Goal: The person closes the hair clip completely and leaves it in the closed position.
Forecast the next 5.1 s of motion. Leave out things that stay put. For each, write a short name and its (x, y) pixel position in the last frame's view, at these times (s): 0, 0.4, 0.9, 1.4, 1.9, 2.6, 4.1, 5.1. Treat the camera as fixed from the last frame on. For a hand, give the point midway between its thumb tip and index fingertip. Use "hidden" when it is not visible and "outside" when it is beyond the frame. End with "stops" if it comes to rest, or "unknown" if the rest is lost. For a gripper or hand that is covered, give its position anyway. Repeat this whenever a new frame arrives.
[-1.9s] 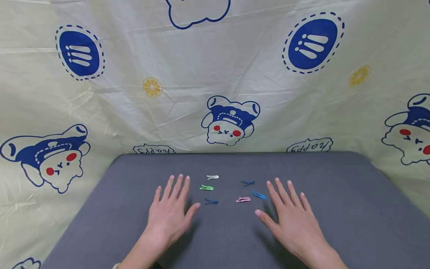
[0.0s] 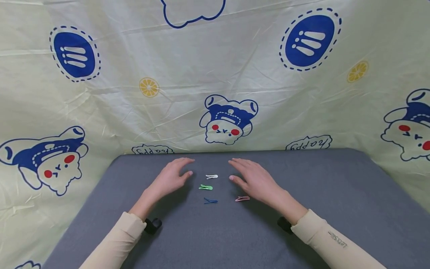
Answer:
white hair clip: (212, 176) (212, 176) (212, 176) (212, 177) (212, 177) (211, 177) (218, 168) (226, 183)
left hand: (202, 166) (205, 170) (206, 174) (206, 175) (207, 175) (206, 175) (210, 170) (215, 183)
right hand: (237, 170) (231, 170) (225, 172) (221, 175) (221, 177) (221, 176) (229, 168) (239, 183)

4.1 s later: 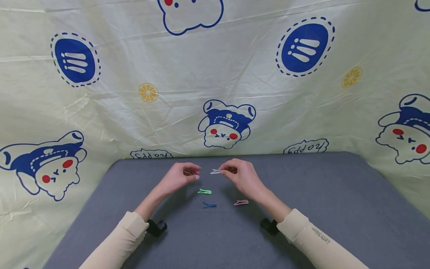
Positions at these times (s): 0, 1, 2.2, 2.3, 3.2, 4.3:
white hair clip: (216, 172) (225, 187) (225, 204) (224, 204) (222, 207) (223, 208)
left hand: (208, 173) (214, 187) (229, 204) (229, 205) (227, 207) (225, 209)
right hand: (228, 171) (237, 187) (237, 204) (236, 206) (235, 204) (233, 208)

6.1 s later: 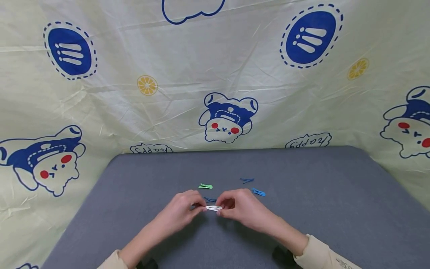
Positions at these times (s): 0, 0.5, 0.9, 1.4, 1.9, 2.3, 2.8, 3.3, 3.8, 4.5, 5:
white hair clip: (214, 208) (212, 210) (212, 211) (210, 213) stops
blue hair clip: (210, 200) (210, 200) (210, 200) (210, 200) (210, 200) (209, 200) (209, 199) (213, 193) (219, 187) (231, 190) (234, 197)
left hand: (215, 208) (213, 211) (213, 212) (213, 213) (209, 201) (209, 198) (208, 197) (206, 195) (209, 192) (221, 195) (227, 201)
right hand: (224, 210) (223, 211) (223, 212) (223, 212) (223, 198) (220, 199) (219, 198) (223, 192) (230, 186) (242, 190) (245, 197)

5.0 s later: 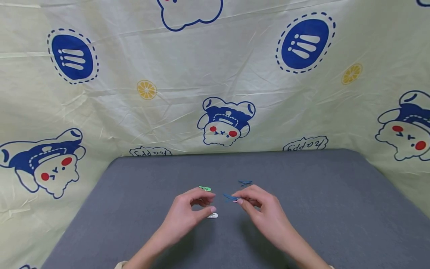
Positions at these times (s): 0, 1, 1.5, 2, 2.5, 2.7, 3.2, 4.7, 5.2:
blue hair clip: (231, 198) (226, 209) (224, 213) (223, 215) (222, 213) (224, 212) (225, 210) (227, 211) (228, 208)
left hand: (224, 202) (231, 211) (228, 214) (227, 215) (226, 212) stops
right hand: (242, 199) (236, 209) (235, 211) (236, 213) (234, 212) (235, 212) stops

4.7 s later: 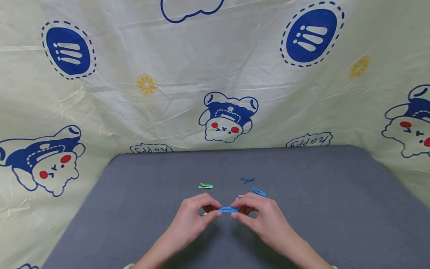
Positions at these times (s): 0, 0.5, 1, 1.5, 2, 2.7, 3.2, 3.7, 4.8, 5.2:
left hand: (230, 210) (231, 209) (233, 208) (234, 210) (234, 211) (235, 213) (235, 203) (240, 197) stops
right hand: (238, 212) (240, 209) (242, 209) (243, 210) (243, 211) (245, 210) (253, 199) stops

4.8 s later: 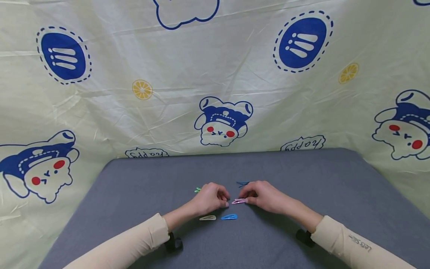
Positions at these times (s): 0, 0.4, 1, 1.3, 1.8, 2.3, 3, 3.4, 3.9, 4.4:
pink hair clip: (239, 201) (239, 202) (237, 203) (239, 200) (239, 194) (236, 190) (239, 196) (236, 200) (233, 207) (231, 212)
left hand: (236, 201) (236, 201) (236, 201) (235, 201) (233, 195) (233, 189) (231, 197) (232, 201) (237, 208) (236, 211)
right hand: (249, 198) (249, 200) (251, 201) (251, 199) (250, 193) (248, 189) (250, 195) (249, 199) (244, 206) (241, 209)

